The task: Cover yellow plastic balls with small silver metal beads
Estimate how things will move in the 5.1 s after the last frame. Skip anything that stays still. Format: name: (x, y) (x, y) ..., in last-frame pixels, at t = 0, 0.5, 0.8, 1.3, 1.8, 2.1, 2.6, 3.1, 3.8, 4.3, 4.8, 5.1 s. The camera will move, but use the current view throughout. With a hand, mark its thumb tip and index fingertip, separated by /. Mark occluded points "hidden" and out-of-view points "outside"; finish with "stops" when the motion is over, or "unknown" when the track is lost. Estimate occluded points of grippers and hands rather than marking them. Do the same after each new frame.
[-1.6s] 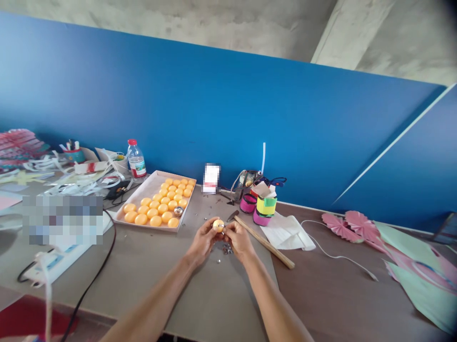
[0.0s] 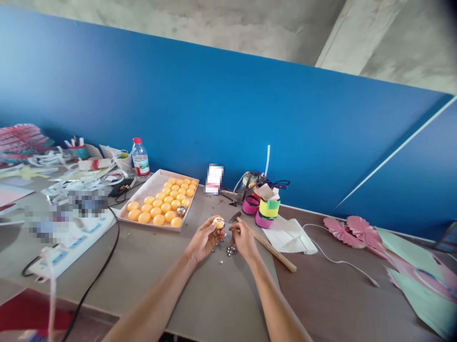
left hand: (218, 223)/(219, 217) (218, 223)/(219, 217) (218, 224)/(221, 219) (219, 224)/(222, 220) (222, 225)/(224, 221) (223, 226)/(224, 222) (223, 227)/(224, 223) (216, 221)/(220, 223) (213, 220)/(218, 222) (210, 218)/(218, 222) (210, 218)/(217, 223) (214, 221)/(217, 222)
right hand: (233, 228)/(231, 231) (229, 228)/(229, 227) (225, 230)/(226, 229) (225, 230)/(226, 229) (226, 230)/(228, 231) (226, 228)/(230, 232) (226, 230)/(230, 232) (230, 239)/(231, 231) (227, 246)/(224, 242) (223, 243)/(221, 237) (227, 239)/(224, 241) (230, 235)/(222, 236)

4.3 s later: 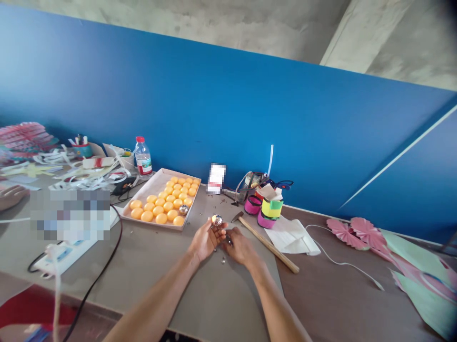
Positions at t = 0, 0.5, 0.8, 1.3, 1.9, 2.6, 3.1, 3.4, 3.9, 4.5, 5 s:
yellow ball with silver beads: (217, 220) (218, 221) (218, 223) (222, 224) (224, 226) (224, 225) (223, 227) (225, 226) (221, 223) (223, 223) (224, 225)
left hand: (212, 218)/(220, 222) (212, 217)/(219, 222) (216, 220)/(219, 222) (221, 223)/(222, 218) (225, 224)/(224, 220) (225, 227)/(224, 220) (226, 228)/(224, 221) (226, 228)/(224, 221) (222, 222)/(222, 218) stops
right hand: (225, 243)/(223, 236) (229, 238)/(226, 240) (232, 235)/(224, 236) (234, 226)/(232, 222) (232, 227)/(230, 226) (229, 229)/(229, 230) (228, 229)/(229, 230) (229, 226)/(231, 230) (235, 241)/(231, 239) (237, 240)/(231, 241) (238, 223)/(237, 223)

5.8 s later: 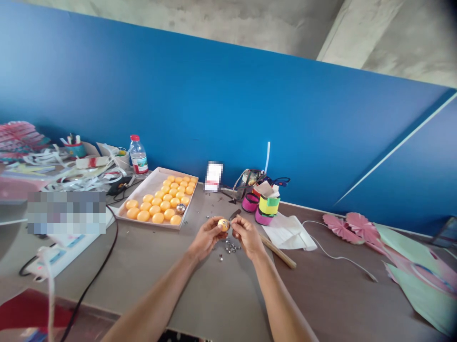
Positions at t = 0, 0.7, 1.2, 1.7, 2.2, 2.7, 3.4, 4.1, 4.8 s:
right hand: (232, 225)/(233, 225) (230, 227)/(231, 228) (228, 229)/(232, 228) (231, 240)/(229, 234) (229, 240)/(227, 240) (231, 237)/(226, 237) (231, 224)/(230, 223) (227, 227)/(228, 228) (231, 222)/(233, 226)

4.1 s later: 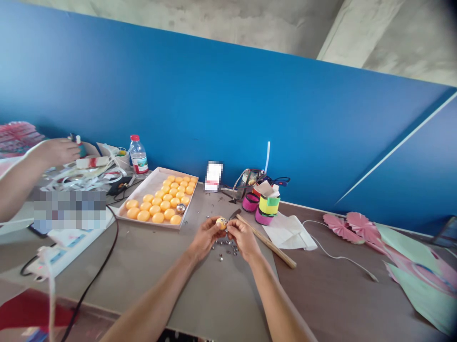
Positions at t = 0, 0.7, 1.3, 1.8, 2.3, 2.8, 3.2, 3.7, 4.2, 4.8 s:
yellow ball with silver beads: (221, 224) (222, 222) (210, 215) (206, 215) (204, 217) stops
wooden-handled hammer: (261, 238) (261, 238) (260, 237) (245, 224) (235, 229) (237, 225) (236, 228) stops
left hand: (222, 224)/(223, 220) (221, 222)/(222, 218) (207, 214)/(209, 214) (201, 211)/(207, 216) (199, 210)/(205, 218) stops
right hand: (227, 227)/(228, 227) (231, 222)/(233, 225) (252, 229)/(250, 224) (244, 223)/(240, 216) (234, 227)/(229, 222) (236, 227)/(230, 220) (235, 227)/(229, 222) (233, 227)/(227, 223) stops

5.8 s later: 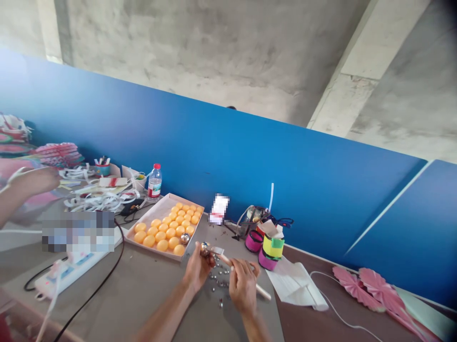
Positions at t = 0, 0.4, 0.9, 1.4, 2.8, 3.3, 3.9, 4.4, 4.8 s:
yellow ball with silver beads: (205, 248) (206, 249) (206, 248) (206, 250) (210, 250) (211, 251) (217, 252) (221, 254) (223, 255)
wooden-handled hammer: (236, 268) (239, 272) (241, 268) (243, 271) (263, 283) stops
left hand: (202, 240)/(207, 248) (203, 242)/(208, 250) (203, 241)/(208, 250) (203, 242)/(208, 250) (205, 242)/(214, 244) (207, 243)/(216, 245) (213, 246)/(218, 246) (221, 254)/(220, 248) (224, 257)/(224, 249)
right hand: (236, 268)/(230, 261) (236, 268)/(230, 263) (237, 265)/(232, 263) (236, 265)/(233, 265) (247, 265)/(243, 259) (236, 270)/(227, 263) (235, 266)/(231, 265) (230, 263)/(228, 263) (230, 262)/(229, 263)

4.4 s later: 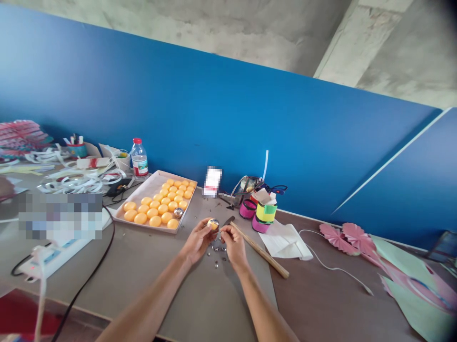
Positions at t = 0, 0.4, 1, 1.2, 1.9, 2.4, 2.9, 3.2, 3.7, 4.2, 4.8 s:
left hand: (213, 225)/(212, 220) (216, 228)/(216, 220) (216, 228)/(216, 221) (216, 229)/(216, 221) (218, 230)/(217, 223) (218, 228)/(217, 222) (217, 228)/(215, 220) (215, 227)/(214, 220) (217, 228)/(215, 221) (220, 230)/(217, 223) (220, 232)/(217, 225)
right hand: (222, 232)/(221, 232) (222, 232)/(221, 232) (223, 230)/(224, 234) (223, 230)/(224, 234) (223, 231)/(225, 235) (226, 230)/(226, 231) (225, 243)/(221, 245) (227, 230)/(227, 233) (223, 232)/(224, 231) stops

